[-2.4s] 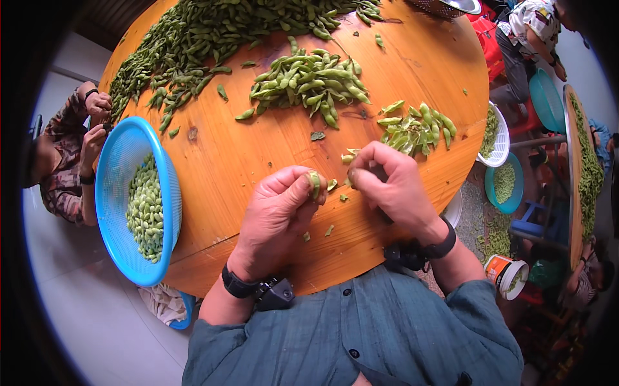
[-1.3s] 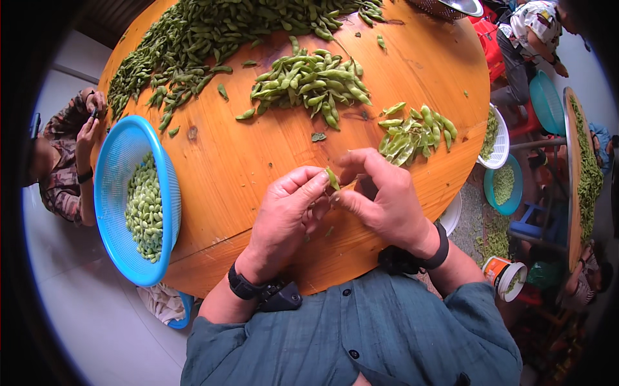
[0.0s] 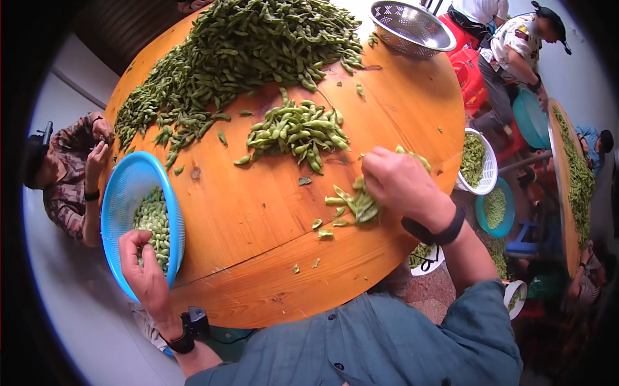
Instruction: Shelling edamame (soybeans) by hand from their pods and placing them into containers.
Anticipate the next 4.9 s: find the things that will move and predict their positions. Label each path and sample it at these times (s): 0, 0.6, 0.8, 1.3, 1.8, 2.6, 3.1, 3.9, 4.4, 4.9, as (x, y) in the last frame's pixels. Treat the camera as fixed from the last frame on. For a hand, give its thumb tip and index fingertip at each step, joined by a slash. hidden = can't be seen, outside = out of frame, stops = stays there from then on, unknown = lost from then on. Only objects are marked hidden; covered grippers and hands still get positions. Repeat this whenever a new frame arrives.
small black shelling blade: hidden (335, 242) (329, 245) (337, 218) (331, 219) (337, 219) (328, 223) (330, 223) (353, 219) (331, 239)
green edamame pod: hidden hidden hidden (312, 219) (314, 219) (323, 216) (319, 225) (315, 222) (332, 224) (314, 237)
left hand: (142, 244)/(145, 238) (315, 170)/(302, 167) (307, 167)/(299, 163) (311, 228)/(304, 222) (315, 227)/(311, 225) (312, 223)/(309, 221) (315, 228)/(309, 228) (309, 218)/(310, 224) (322, 217)/(326, 228) (304, 234)/(309, 237)
right hand: (371, 175)/(379, 173) (336, 244)/(322, 233) (334, 243)/(319, 235) (332, 221)/(326, 210) (331, 224)/(326, 213) (334, 221)/(327, 200) (331, 226)/(324, 219) (327, 225)/(326, 222) (337, 225)/(335, 218) (319, 239)/(321, 234)

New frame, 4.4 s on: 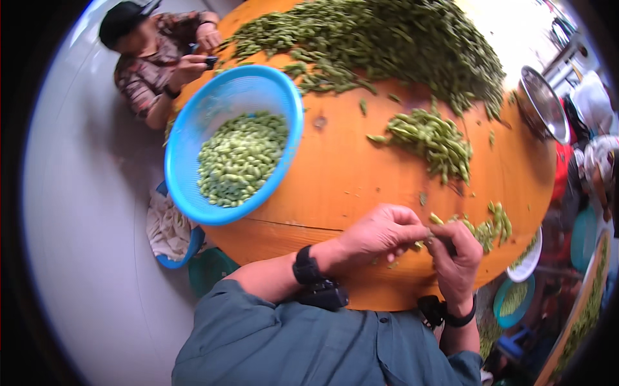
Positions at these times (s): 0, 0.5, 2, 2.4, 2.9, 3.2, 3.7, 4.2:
small black shelling blade: (445, 243) (421, 250) (440, 216) (419, 215) (421, 224) stops
green edamame pod: (427, 238) (407, 242) hidden hidden hidden hidden hidden hidden
left hand: (423, 228)/(419, 239) (401, 234)/(400, 239) (419, 178)/(425, 174) (412, 169)/(413, 168) (408, 223)/(410, 216) (408, 227)/(405, 220) (407, 229)/(404, 224) (405, 229)/(403, 225)
right hand: (428, 241)/(432, 234) (409, 245)/(417, 242) (442, 223)/(444, 209) (418, 224)/(418, 211) (424, 230)/(418, 223) (422, 229)/(415, 223) (422, 231)/(418, 223) (421, 228)/(421, 217)

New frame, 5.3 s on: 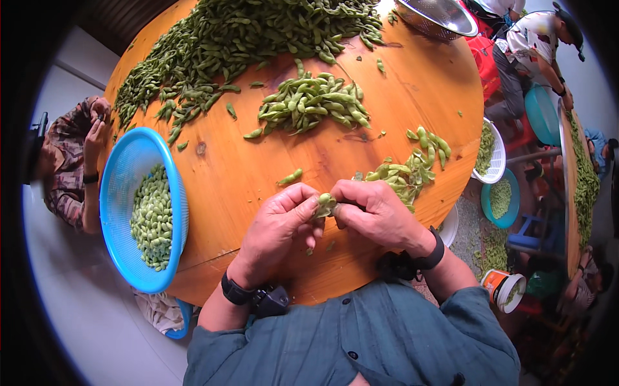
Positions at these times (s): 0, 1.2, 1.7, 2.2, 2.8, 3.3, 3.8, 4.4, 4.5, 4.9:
small black shelling blade: (350, 205) (355, 199) (354, 206) (379, 177) (341, 202) hidden hidden hidden hidden hidden
green edamame pod: (290, 178) (290, 178) (290, 178) (290, 178) (325, 197) (314, 199) (306, 202) (308, 200) (309, 200) (308, 195)
left hand: (315, 195)/(323, 206) (313, 208)/(308, 200) (318, 208)/(318, 204) (284, 177)/(278, 173) (320, 206)/(318, 202) (309, 208)/(305, 209) (302, 209)/(298, 205) (308, 206)/(301, 203) (307, 206)/(302, 205) (306, 197)/(305, 199)
right hand: (336, 209)/(335, 206) (335, 203)/(338, 196) (332, 210)/(335, 204) (376, 184)/(374, 167) (339, 206)/(332, 204) (328, 203)/(329, 196) (325, 205)/(326, 204) (329, 208)/(323, 208) (328, 207)/(324, 205) (330, 204)/(329, 200)

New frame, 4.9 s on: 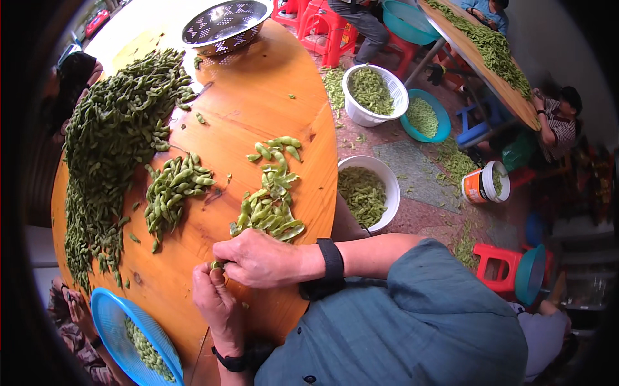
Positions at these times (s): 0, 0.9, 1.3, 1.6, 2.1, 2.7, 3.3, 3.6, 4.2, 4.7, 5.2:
small black shelling blade: hidden (242, 249) (244, 251) (247, 244) (258, 225) (250, 246) (239, 246) (234, 250) (229, 259) (230, 260) hidden
green edamame pod: (218, 264) (230, 271) (231, 268) (240, 269) hidden hidden hidden hidden hidden hidden hidden
green edamame pod: hidden hidden hidden hidden hidden hidden (171, 237) (194, 262) (215, 262) (218, 264) (221, 262)
left hand: (213, 269)/(216, 269) (216, 265)/(232, 271) (229, 269)/(227, 264) (214, 267)/(216, 263) (205, 195)/(199, 180) (207, 201)/(202, 188) (171, 241)/(171, 238) (187, 263)/(191, 261) (217, 274)/(215, 272) (225, 275)/(221, 278) (226, 273)/(223, 274)
right hand: (229, 264)/(228, 260) (230, 265)/(226, 259) (232, 264)/(235, 261) (240, 257)/(239, 255) (258, 226)/(251, 221) (254, 248)/(244, 245) (237, 252)/(228, 248) (231, 258)/(221, 255) (230, 264)/(226, 265) (226, 262)/(221, 259) (229, 261)/(230, 263)

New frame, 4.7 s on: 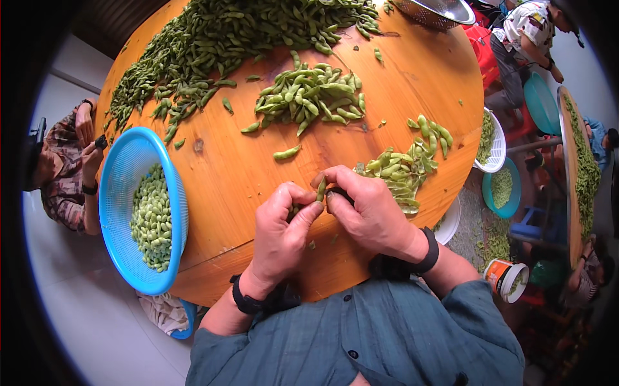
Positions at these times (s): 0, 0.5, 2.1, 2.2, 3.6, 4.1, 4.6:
small black shelling blade: (339, 194) hidden (345, 193) (345, 193) (345, 195) (357, 188) (361, 196)
green edamame pod: (321, 189) (323, 189) (324, 199) (324, 199) (323, 204) (328, 187) (334, 198)
left hand: (318, 204)/(311, 204) (320, 203)/(314, 201) (333, 212)/(318, 195) (331, 211)/(318, 196) (314, 192)/(319, 190) (312, 203)/(312, 206) (317, 204)/(319, 204)
right hand: (333, 193)/(329, 186) (334, 194)/(330, 196) (334, 197)/(332, 199) (334, 198)/(332, 201) (328, 196)/(328, 199) (333, 192)/(338, 183) (337, 201)/(342, 195)

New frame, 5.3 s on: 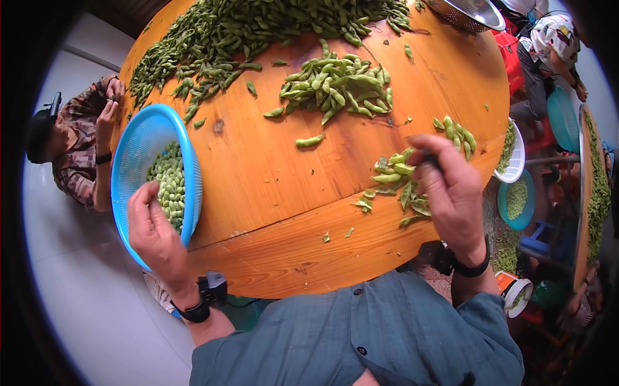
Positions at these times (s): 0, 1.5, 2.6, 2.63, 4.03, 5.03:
small black shelling blade: (428, 160) (363, 177) (369, 185) (368, 185) (368, 187) (377, 187)
green edamame pod: (309, 141) (349, 177) (344, 188) (344, 188) (341, 194) (356, 198)
left hand: (159, 198)/(158, 185) (343, 186)/(345, 187) (349, 196)/(344, 195) (347, 195)/(344, 195) (337, 178)/(354, 176) (346, 188)/(349, 184)
right hand: (425, 169)/(415, 144) (365, 178)/(360, 170) (361, 186)/(350, 181) (361, 186)/(351, 182) (346, 190)/(347, 184) (358, 182)/(362, 179)

